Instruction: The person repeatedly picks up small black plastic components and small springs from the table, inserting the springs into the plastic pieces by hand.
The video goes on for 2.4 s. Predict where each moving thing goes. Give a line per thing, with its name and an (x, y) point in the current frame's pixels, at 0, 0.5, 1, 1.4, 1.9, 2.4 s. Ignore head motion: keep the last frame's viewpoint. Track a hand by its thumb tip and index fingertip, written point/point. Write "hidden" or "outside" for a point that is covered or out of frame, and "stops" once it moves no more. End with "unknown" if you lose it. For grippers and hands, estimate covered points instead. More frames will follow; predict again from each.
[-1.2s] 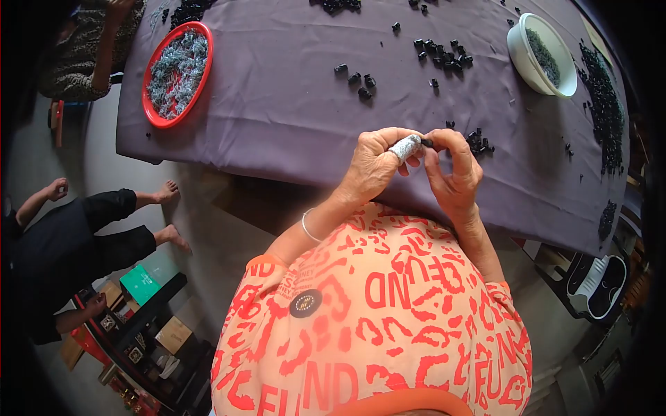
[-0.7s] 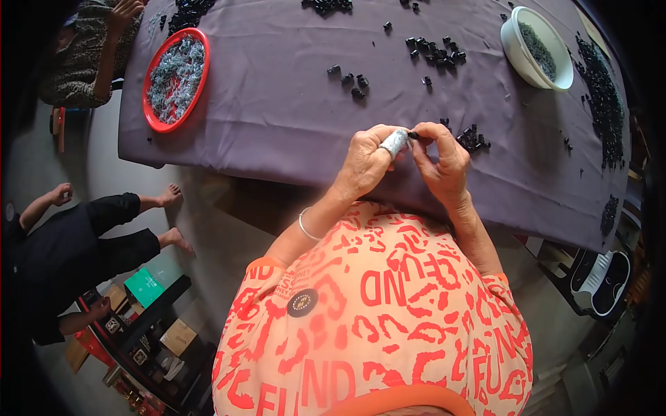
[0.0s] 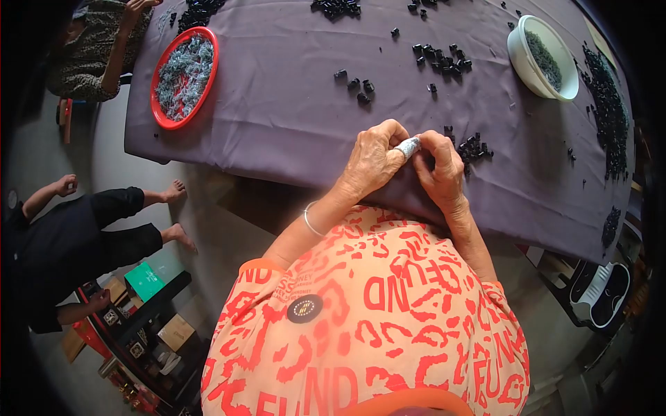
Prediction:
left hand: (411, 147)/(405, 139) (413, 143)/(403, 142) (400, 146)/(404, 146) (399, 153)/(406, 144) (399, 153)/(401, 147) (365, 108)/(367, 95)
right hand: (418, 151)/(422, 137) (414, 151)/(420, 135) (388, 157)/(390, 121) (378, 151)/(380, 113) (389, 147)/(390, 116) (506, 100)/(513, 104)

